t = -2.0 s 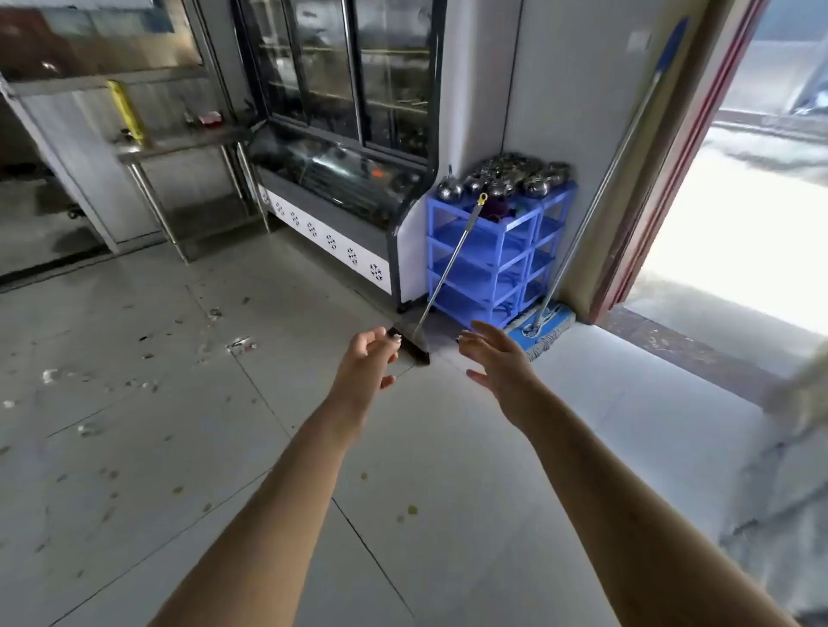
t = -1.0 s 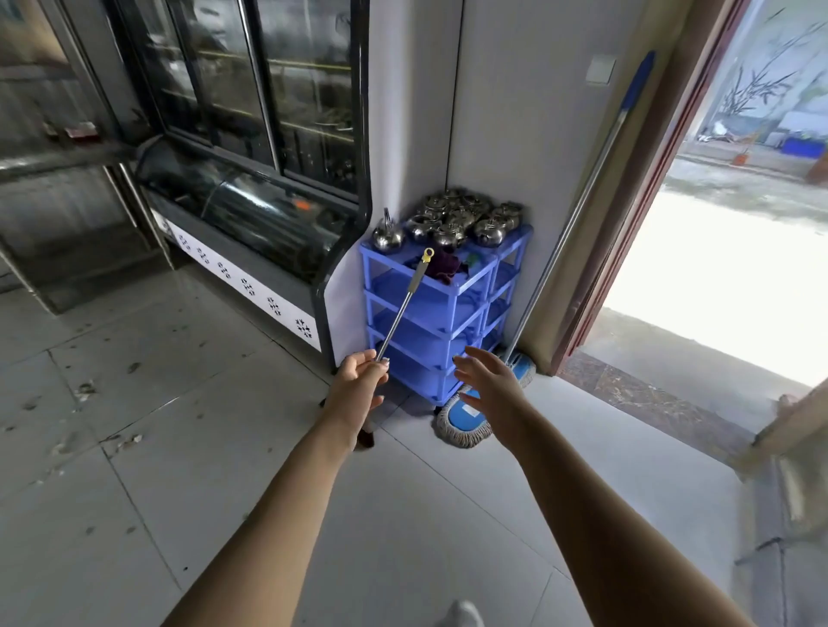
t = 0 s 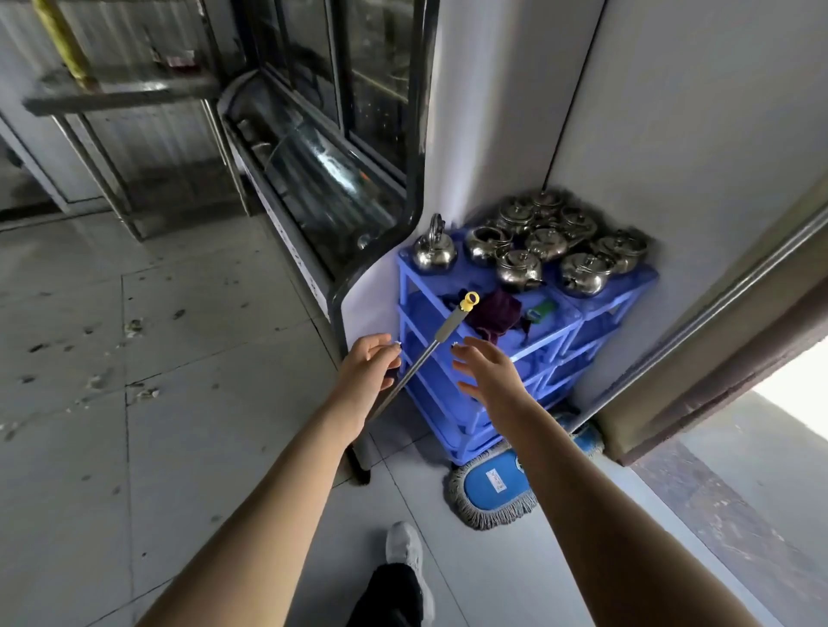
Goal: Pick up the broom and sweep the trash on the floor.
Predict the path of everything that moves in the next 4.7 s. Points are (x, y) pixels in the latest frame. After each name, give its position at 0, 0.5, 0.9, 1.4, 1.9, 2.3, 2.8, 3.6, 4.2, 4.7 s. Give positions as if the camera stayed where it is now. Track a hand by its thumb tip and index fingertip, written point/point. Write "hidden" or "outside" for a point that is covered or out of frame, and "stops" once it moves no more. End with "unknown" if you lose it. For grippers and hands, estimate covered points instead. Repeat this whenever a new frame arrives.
grey broom with yellow hanging loop: (405, 378) (405, 378) (417, 375) (408, 385) (397, 381) (385, 378) (383, 372) (307, 388) (252, 498) (136, 621)
left hand: (395, 342)/(395, 338) (399, 289)/(401, 285) (413, 305)/(417, 304) (430, 308)/(428, 313) (416, 306)/(416, 310) (392, 316)/(395, 314) (374, 318)/(381, 321) (323, 327)/(333, 329) (277, 425)/(299, 417) (133, 587)/(170, 579)
right hand: (454, 348)/(455, 341) (434, 297)/(440, 304) (427, 303)/(428, 297) (459, 319)/(452, 312) (430, 304)/(433, 297) (405, 307)/(406, 302) (363, 272)/(386, 268) (327, 277)/(337, 276) (314, 404)/(327, 405) (146, 605)/(182, 592)

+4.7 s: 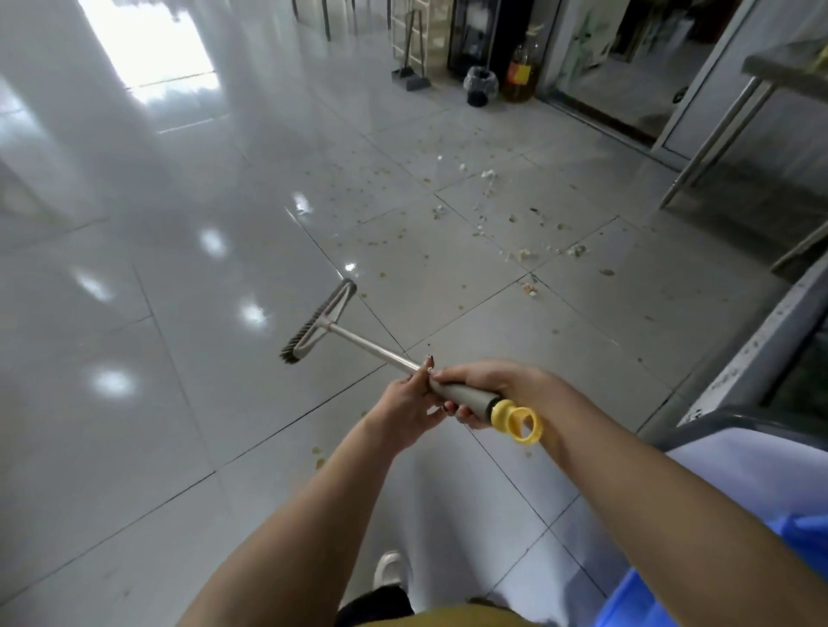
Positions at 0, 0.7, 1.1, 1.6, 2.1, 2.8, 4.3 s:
grey broom with yellow hanging loop: (404, 365) (366, 270) (373, 200) (356, 155) (355, 108) (416, 74) (459, 112)
food scraps and paper bits: (517, 246) (517, 246) (517, 246) (517, 246) (517, 246) (517, 246) (500, 103)
left hand: (434, 361)/(441, 381) (392, 269)/(399, 284) (394, 203)/(397, 218) (379, 160)/(379, 167) (374, 116)/(372, 121) (431, 82)/(427, 87) (465, 121)/(464, 120)
right hand: (428, 375)/(439, 396) (381, 273)/(392, 285) (384, 206)/(392, 215) (368, 159)/(373, 162) (361, 112)/(361, 114) (421, 76)/(424, 77) (464, 114)/(464, 109)

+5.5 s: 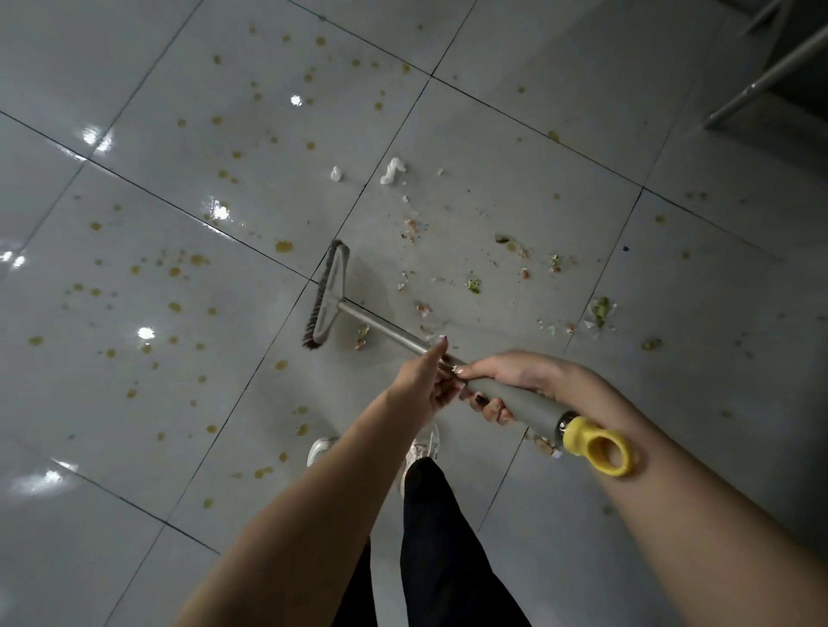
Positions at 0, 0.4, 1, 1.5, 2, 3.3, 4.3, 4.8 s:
grey broom with yellow hanging loop: (420, 348) (386, 365) (467, 383) (481, 390) (488, 325) (376, 164) (423, 178) (390, 167)
food scraps and paper bits: (481, 291) (480, 311) (507, 315) (523, 314) (531, 282) (451, 167) (502, 189) (498, 205)
crumpled white tissue: (392, 171) (392, 171) (392, 171) (392, 171) (392, 171) (400, 160) (425, 179) (440, 190)
left hand: (449, 342)/(455, 367) (399, 360)/(404, 373) (480, 382)/(490, 400) (493, 397)/(503, 414) (505, 333)/(521, 352) (390, 185)/(385, 192) (433, 206)/(422, 212) (397, 197)/(384, 199)
right hand: (452, 373)/(467, 396) (406, 396)/(414, 414) (503, 421)/(505, 447) (511, 424)/(517, 450) (529, 365)/(526, 395) (380, 185)/(377, 195) (409, 192)/(397, 210) (369, 181)/(357, 197)

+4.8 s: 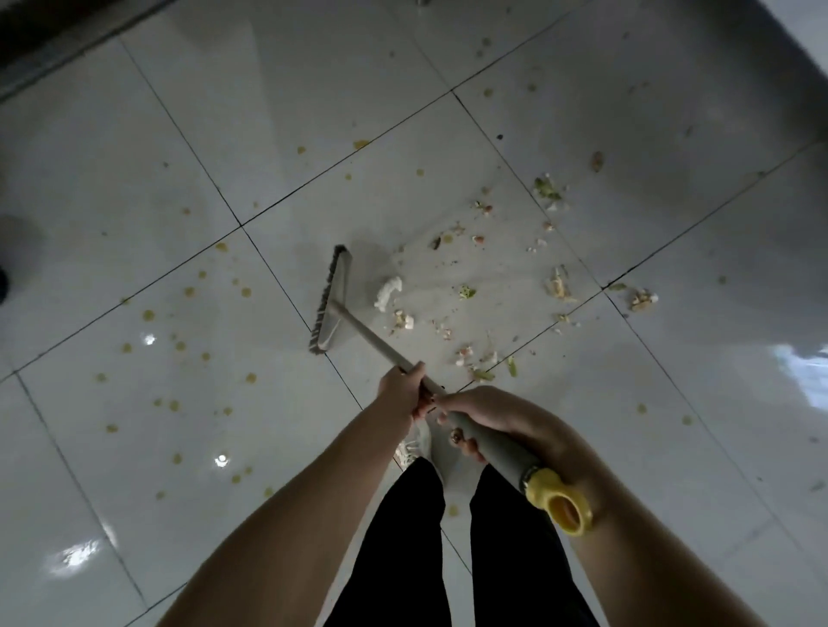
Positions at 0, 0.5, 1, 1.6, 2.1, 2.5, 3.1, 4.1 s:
grey broom with yellow hanging loop: (408, 367) (450, 375) (611, 411) (563, 403) (637, 401) (504, 321) (469, 270) (577, 309)
food scraps and paper bits: (507, 284) (538, 299) (632, 321) (624, 322) (652, 315) (591, 267) (541, 228) (619, 253)
crumpled white tissue: (388, 292) (419, 304) (529, 323) (526, 330) (529, 312) (531, 295) (490, 262) (517, 290)
left hand: (425, 366)/(427, 383) (459, 377)/(465, 395) (622, 416)/(632, 437) (562, 403)/(574, 426) (646, 404)/(652, 426) (514, 327)/(524, 349) (480, 282)/(482, 295) (578, 322)/(583, 333)
right hand: (435, 409)/(443, 429) (461, 402)/(469, 417) (632, 448)/(639, 465) (578, 431)/(591, 446) (665, 442)/(656, 455) (521, 350)/(518, 370) (475, 292)/(470, 307) (583, 328)/(589, 347)

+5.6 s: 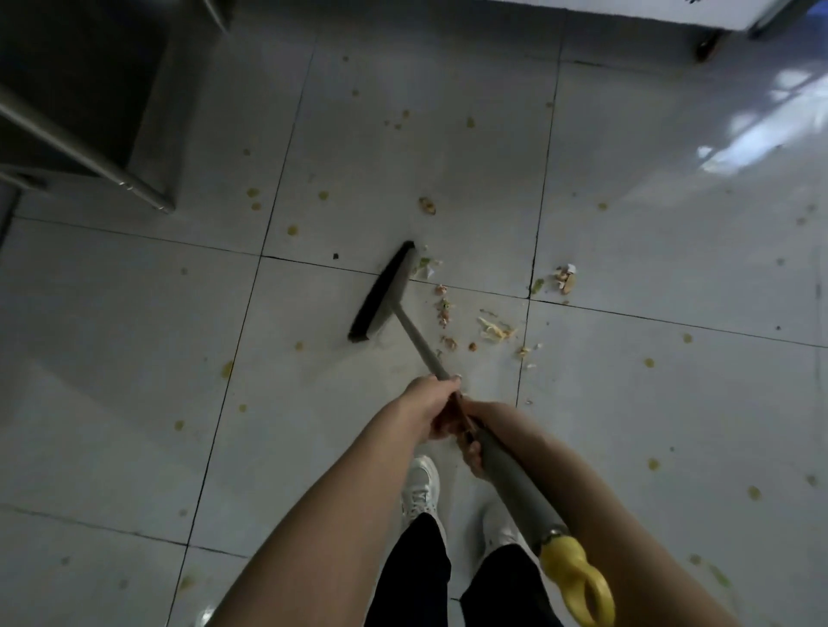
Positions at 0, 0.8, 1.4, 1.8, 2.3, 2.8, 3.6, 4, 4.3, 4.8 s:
grey broom with yellow hanging loop: (442, 378) (493, 342) (418, 229) (472, 383) (426, 436) (491, 533) (519, 510) (565, 586) (568, 507) (594, 294)
food scraps and paper bits: (472, 321) (533, 321) (488, 263) (515, 343) (501, 419) (526, 451) (556, 470) (573, 517) (602, 488) (626, 378)
left hand: (460, 380)/(462, 391) (506, 356)/(509, 368) (426, 260)/(421, 263) (475, 415)/(472, 429) (429, 459)/(423, 475) (492, 557)/(490, 579) (503, 524)/(508, 542) (554, 603)/(555, 623) (561, 519)/(548, 523) (582, 309)/(580, 310)
right hand: (452, 404)/(459, 434) (510, 375)/(505, 410) (423, 253)/(412, 265) (478, 421)/(462, 450) (425, 487)/(409, 522) (495, 587)/outside (513, 545)/(498, 583) outside (571, 546)/(548, 586) (597, 306)/(590, 319)

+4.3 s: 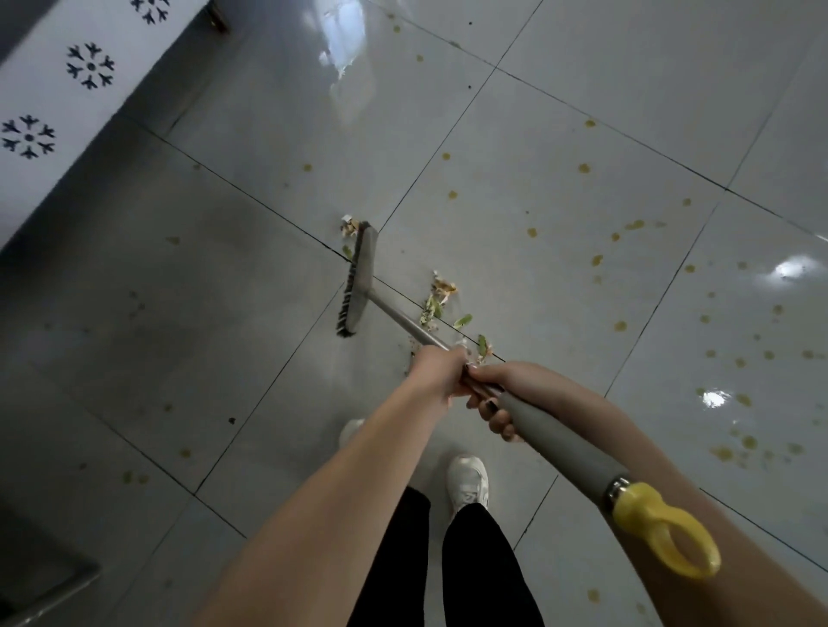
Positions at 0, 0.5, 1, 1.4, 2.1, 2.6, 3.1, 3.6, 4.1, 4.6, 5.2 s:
grey broom with yellow hanging loop: (446, 350) (311, 239) (397, 263) (353, 243) (490, 418) (484, 446) (495, 494) (481, 507) (619, 455) (594, 468) (540, 496)
food scraps and paper bits: (442, 317) (396, 259) (393, 245) (407, 258) (473, 367) (474, 395) (464, 420) (479, 411) (539, 391) (532, 397) (506, 410)
left hand: (461, 357)/(466, 367) (330, 250)/(324, 254) (419, 272)/(424, 289) (372, 252)/(367, 267) (511, 429)/(500, 447) (502, 445)/(484, 450) (513, 486)/(499, 498) (492, 487)/(506, 514) (620, 442)/(636, 462) (592, 454)/(613, 478) (550, 481)/(571, 511)
right hand: (465, 367)/(473, 404) (318, 244)/(315, 259) (412, 278)/(408, 305) (356, 256)/(354, 274) (500, 451)/(497, 486) (496, 470)/(490, 508) (508, 529)/(508, 581) (507, 526)/(528, 572) (649, 471)/(692, 511) (619, 485)/(665, 532) (573, 513)/(609, 560)

